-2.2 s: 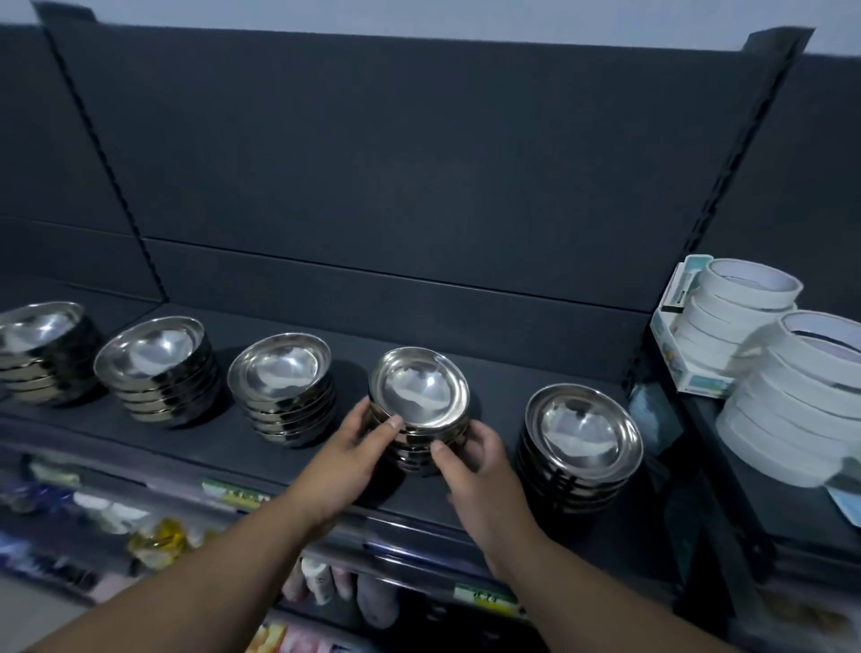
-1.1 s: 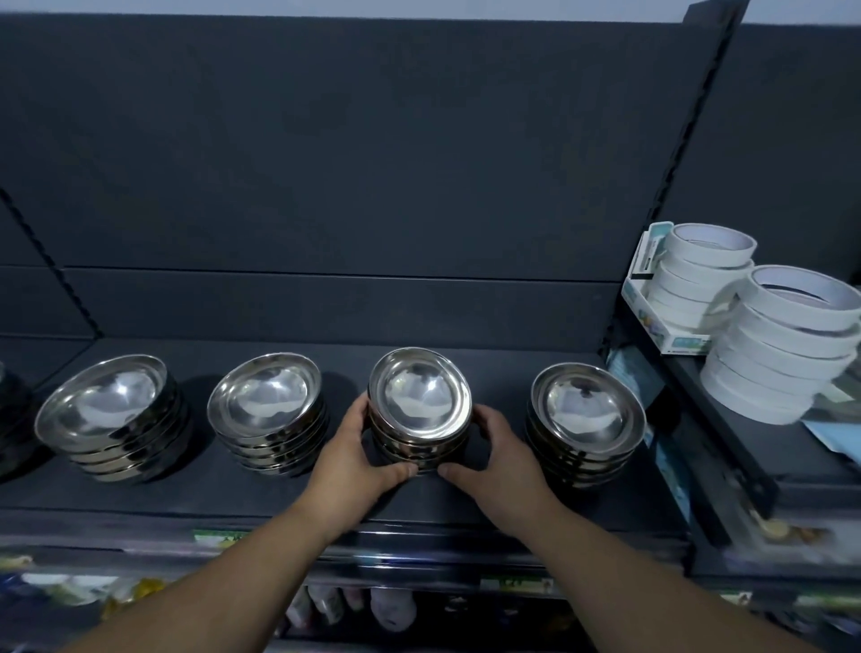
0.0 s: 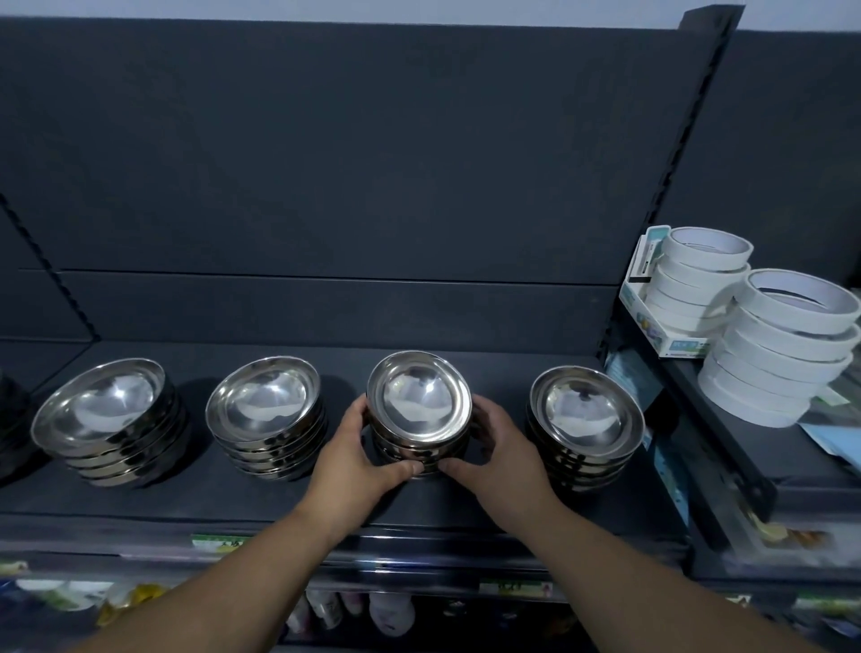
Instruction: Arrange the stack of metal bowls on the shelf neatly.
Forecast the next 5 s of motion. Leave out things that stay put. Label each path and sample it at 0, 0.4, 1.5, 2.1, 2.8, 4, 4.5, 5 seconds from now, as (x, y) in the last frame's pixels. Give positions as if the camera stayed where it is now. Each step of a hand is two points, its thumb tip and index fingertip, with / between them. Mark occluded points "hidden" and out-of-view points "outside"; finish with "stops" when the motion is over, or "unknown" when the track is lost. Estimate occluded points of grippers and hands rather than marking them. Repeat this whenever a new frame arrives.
left hand: (420, 470)/(383, 393) (425, 461)/(368, 369) (420, 460)/(357, 380) (419, 476)/(379, 401) (412, 447)/(367, 379) (431, 508)/(387, 493) (560, 507)/(493, 436) (578, 499)/(524, 420)
right hand: (440, 468)/(460, 399) (434, 466)/(459, 390) (441, 473)/(476, 386) (435, 474)/(458, 403) (431, 452)/(459, 390) (478, 520)/(492, 464) (599, 520)/(629, 488) (588, 510)/(609, 429)

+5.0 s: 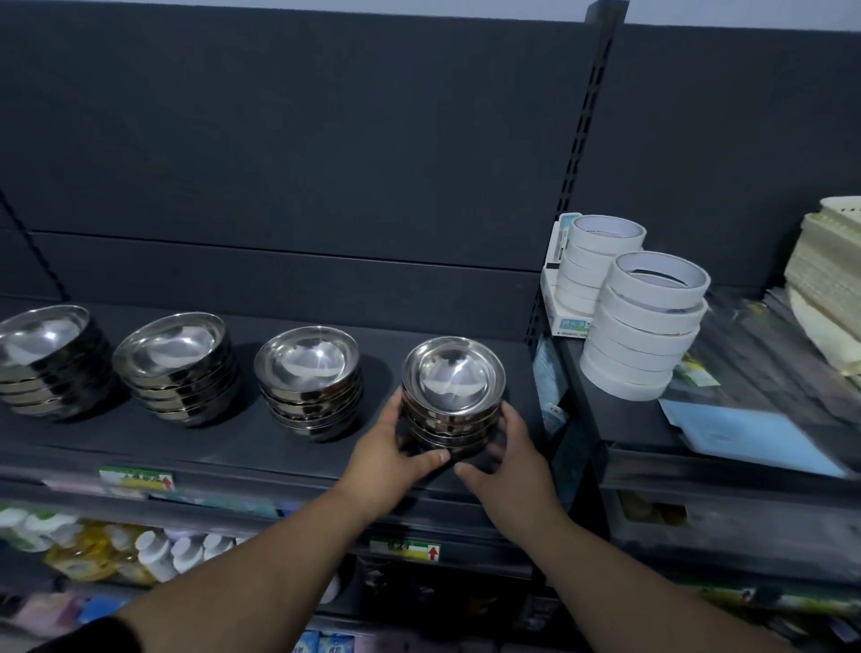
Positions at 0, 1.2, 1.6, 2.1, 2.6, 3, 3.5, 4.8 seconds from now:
stack of steel bowls: (179, 368) (179, 368) (180, 362) (193, 358) stops
left hand: (448, 458)/(414, 385) (104, 451)/(118, 424) (143, 415)/(140, 351) (161, 410)/(161, 347) (150, 431)/(142, 381) (76, 436)/(79, 390) outside outside
right hand: (456, 469)/(492, 398) (176, 448)/(213, 420) (165, 432)/(218, 368) (177, 429)/(233, 364) (173, 445)/(225, 419) (82, 455)/(135, 426) outside/(60, 408) outside/(111, 368)

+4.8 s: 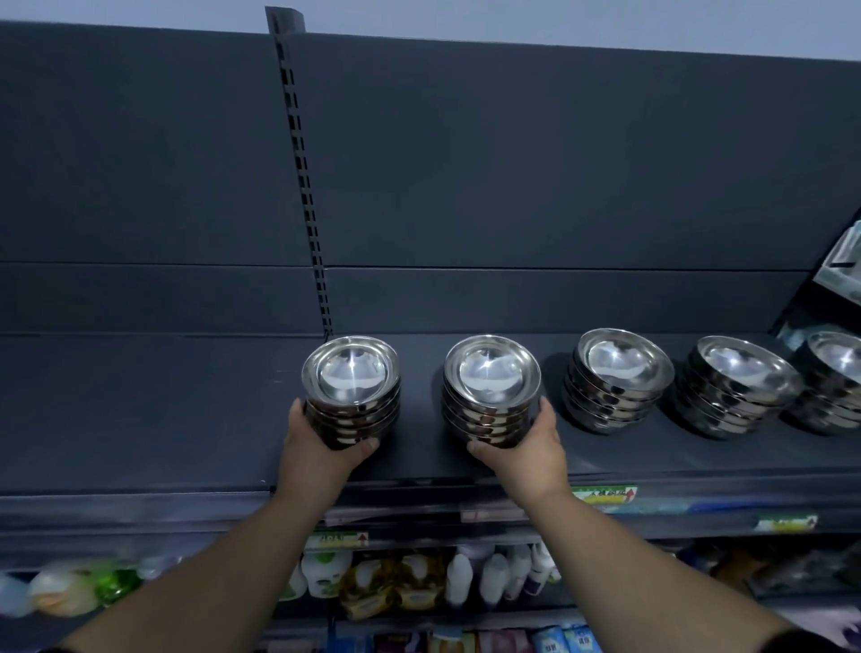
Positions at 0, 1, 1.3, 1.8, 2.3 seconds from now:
stack of steel bowls: (736, 385) (736, 385) (736, 382) (712, 374) (708, 375)
left hand: (377, 444)/(312, 397) (647, 440)/(558, 385) (653, 413)/(560, 363) (639, 409)/(559, 362) (673, 450)/(636, 442)
right hand: (470, 443)/(539, 393) (735, 451)/(775, 428) (743, 431)/(777, 380) (711, 416)/(746, 364) (755, 440)/(780, 407)

